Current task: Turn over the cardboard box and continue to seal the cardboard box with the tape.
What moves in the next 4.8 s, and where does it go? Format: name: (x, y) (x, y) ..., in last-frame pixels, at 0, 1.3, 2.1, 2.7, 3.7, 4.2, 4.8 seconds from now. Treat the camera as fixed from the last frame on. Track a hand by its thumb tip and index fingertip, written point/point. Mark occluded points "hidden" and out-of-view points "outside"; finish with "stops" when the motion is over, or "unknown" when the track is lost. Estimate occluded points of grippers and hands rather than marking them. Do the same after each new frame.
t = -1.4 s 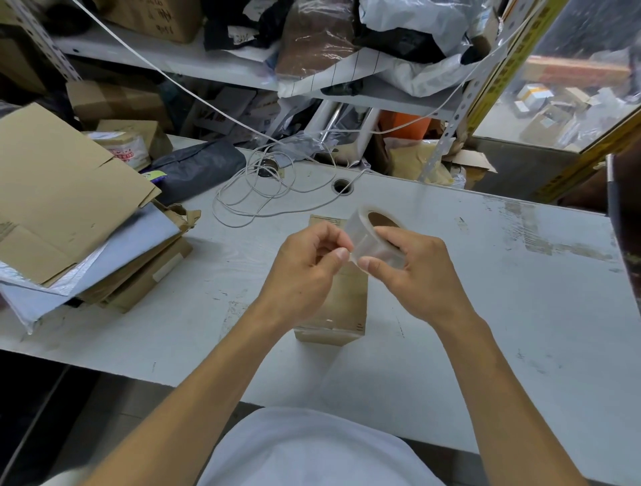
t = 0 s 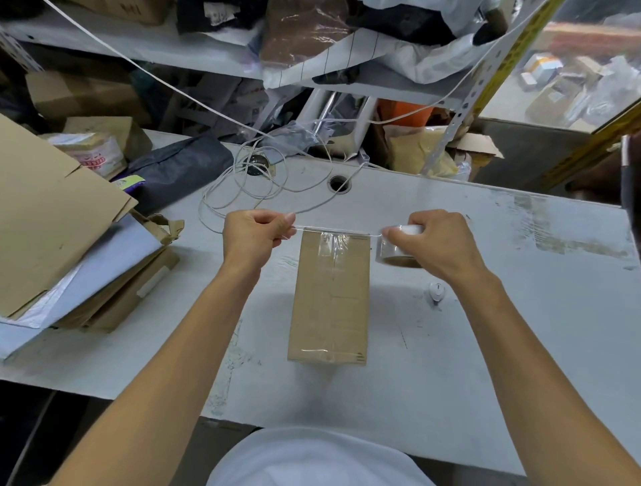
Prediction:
small brown cardboard box: (330, 297) (326, 315) (310, 300) (303, 297) (304, 300) (309, 296) (321, 294)
roll of clear tape: (403, 246) (387, 250) (390, 275) (414, 268) stops
small white box cutter: (437, 293) (437, 293) (437, 293) (437, 281) (376, 275) (391, 247) (406, 220)
left hand: (293, 213)/(292, 222) (314, 245)/(300, 247) (314, 243)/(307, 243) (311, 244)/(309, 261) (308, 244)/(307, 263) (310, 244)/(310, 253) (316, 247)/(311, 236)
right hand: (383, 225)/(410, 246) (366, 242)/(409, 257) (374, 239)/(386, 264) (434, 274)/(444, 276) (386, 272)/(393, 278) (445, 284)/(442, 277) (379, 250)/(381, 251)

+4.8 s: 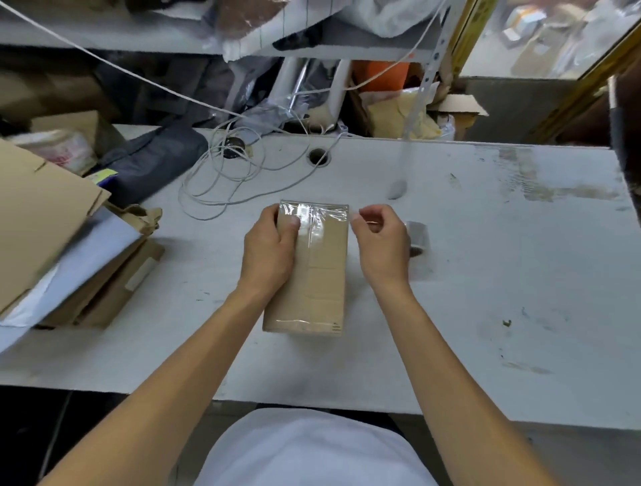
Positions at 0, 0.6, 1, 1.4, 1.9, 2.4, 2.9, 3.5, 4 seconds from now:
small brown cardboard box: (309, 268) (310, 292) (307, 306) (307, 303) (304, 289) (305, 288) (321, 310) (263, 266) (284, 258)
left hand: (291, 215)/(286, 206) (292, 243)/(281, 226) (290, 250)/(286, 248) (290, 250)/(283, 257) (285, 224)/(296, 222) (287, 229)/(306, 247) (285, 231)/(308, 238) (234, 271)/(220, 262) (250, 276)/(244, 239)
right hand: (355, 212)/(358, 213) (342, 233)/(339, 224) (338, 254)/(328, 243) (318, 249)/(331, 255) (333, 234)/(332, 229) (318, 235)/(307, 245) (323, 229)/(309, 233) (302, 250)/(299, 219) (319, 288)/(340, 227)

